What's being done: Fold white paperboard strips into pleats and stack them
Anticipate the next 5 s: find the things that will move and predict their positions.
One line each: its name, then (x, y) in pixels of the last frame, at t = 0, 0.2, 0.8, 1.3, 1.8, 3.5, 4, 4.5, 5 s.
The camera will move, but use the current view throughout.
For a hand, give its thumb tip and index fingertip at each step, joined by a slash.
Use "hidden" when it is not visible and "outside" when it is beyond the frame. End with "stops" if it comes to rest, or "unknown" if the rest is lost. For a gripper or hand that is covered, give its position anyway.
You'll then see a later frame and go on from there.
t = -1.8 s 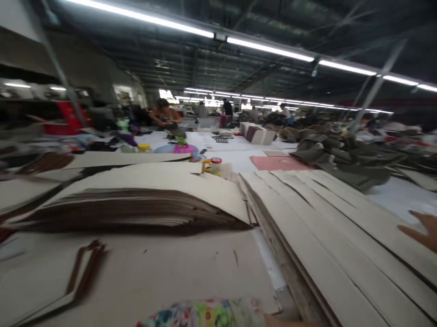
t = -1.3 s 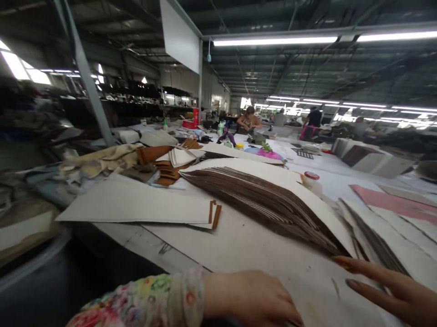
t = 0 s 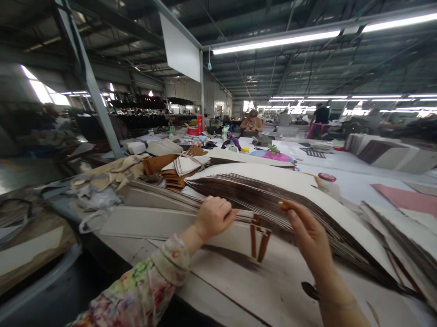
bundle of white paperboard strips: (191, 223) (220, 244) (225, 259) (226, 255) (236, 250) (219, 226) (218, 229) stops
left hand: (235, 213)/(226, 217) (278, 243)/(267, 241) (210, 255)/(215, 241) (207, 288)/(215, 255) (230, 246)/(228, 246) (237, 237)/(239, 222) (239, 236)/(241, 222) (238, 233)/(240, 223) (240, 238)/(240, 224)
right hand: (286, 216)/(281, 205) (296, 229)/(288, 208) (262, 263)/(254, 247) (259, 243)/(255, 235) (255, 258)/(252, 237) unknown

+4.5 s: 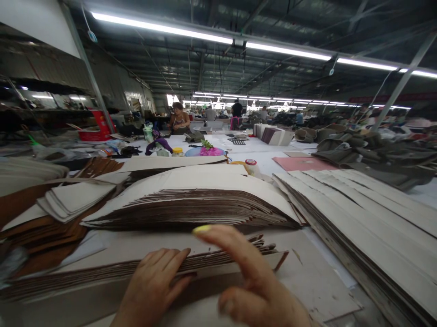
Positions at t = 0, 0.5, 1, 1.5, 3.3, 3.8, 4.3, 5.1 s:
bundle of white paperboard strips: (154, 277) (148, 285) (181, 299) (213, 311) outside outside (233, 300) (245, 304)
left hand: (188, 271)/(188, 252) (192, 278)/(187, 256) (170, 307)/(168, 274) (126, 312)/(131, 289) (183, 307)/(196, 292) (186, 305)/(200, 310) (158, 306)/(166, 285) (148, 295)/(162, 281)

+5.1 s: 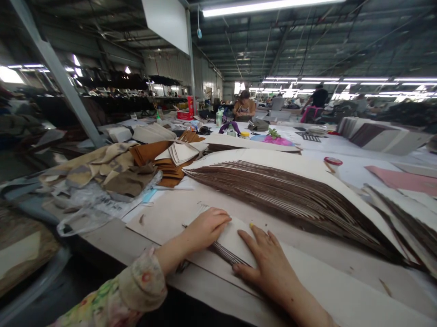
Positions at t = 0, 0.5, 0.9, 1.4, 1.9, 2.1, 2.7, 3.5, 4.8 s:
bundle of white paperboard strips: (311, 280) (301, 279) (300, 279) (300, 280) (298, 278) (295, 276) (290, 272) (292, 276) (294, 275)
left hand: (228, 225)/(235, 223) (219, 218)/(227, 215) (213, 230)/(221, 227) (209, 241)/(217, 232) (206, 242)/(210, 235) (204, 241)/(209, 237) (201, 243)/(204, 231) (205, 230)/(207, 231) (203, 235)/(211, 228)
right hand: (239, 267)/(240, 233) (239, 259)/(241, 232) (239, 260)/(240, 234) (240, 262)/(240, 238) (255, 257)/(239, 239) (254, 259)/(236, 241) (237, 252)/(232, 238) (235, 253)/(232, 237) (256, 261)/(237, 243)

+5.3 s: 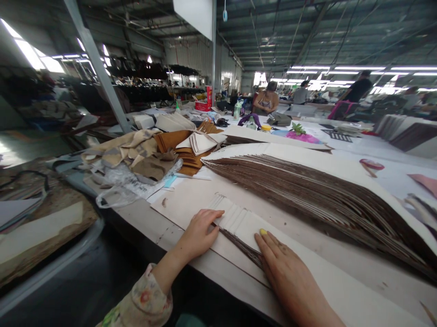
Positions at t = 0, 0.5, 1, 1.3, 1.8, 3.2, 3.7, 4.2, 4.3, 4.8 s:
bundle of white paperboard strips: (320, 282) (322, 284) (323, 285) (325, 284) (316, 279) (305, 272) stops
left hand: (216, 228)/(224, 215) (215, 228)/(223, 214) (219, 227)/(227, 215) (232, 229)/(242, 225) (216, 223)/(217, 212) (218, 216)/(218, 208) (215, 225)/(221, 216) (212, 226)/(218, 212) (212, 224)/(217, 211) (218, 222)/(224, 214)
right hand: (271, 257)/(257, 237) (272, 257)/(258, 237) (270, 256)/(257, 237) (261, 258)/(257, 237) (278, 260)/(257, 237) (254, 249)/(248, 231) (272, 255)/(251, 235) stops

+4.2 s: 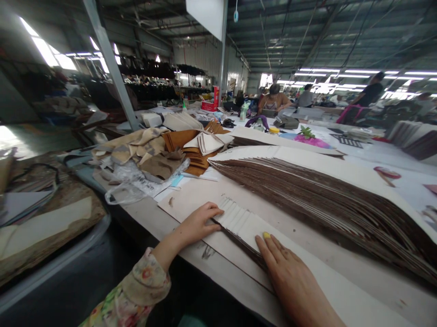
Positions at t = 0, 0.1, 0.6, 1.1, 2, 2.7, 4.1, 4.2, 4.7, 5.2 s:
left hand: (220, 228)/(226, 215) (220, 226)/(225, 213) (226, 225)/(232, 217) (226, 223)/(228, 208) (220, 225)/(221, 210) (218, 221)/(224, 208) (215, 221)/(222, 205) (214, 220)/(222, 206) (262, 251)/(270, 244) (259, 253)/(269, 243)
right hand: (280, 261)/(259, 240) (282, 262)/(259, 239) (281, 261)/(260, 240) (279, 261)/(260, 237) (286, 264)/(264, 242) (285, 265)/(264, 241) (287, 264)/(264, 241) (286, 264)/(263, 241) (273, 267)/(266, 246) (320, 264)/(320, 265)

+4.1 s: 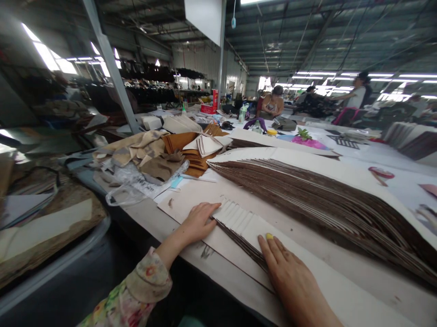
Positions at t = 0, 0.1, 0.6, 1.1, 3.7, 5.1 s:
bundle of white paperboard strips: (317, 283) (317, 284) (312, 284) (309, 279) hidden hidden
left hand: (214, 221)/(221, 206) (213, 220)/(221, 206) (259, 249)/(267, 243) (257, 251)/(266, 241) outside unknown
right hand: (284, 262)/(262, 240) (283, 262)/(261, 240) (271, 265)/(263, 245) (316, 261)/(317, 263) unknown

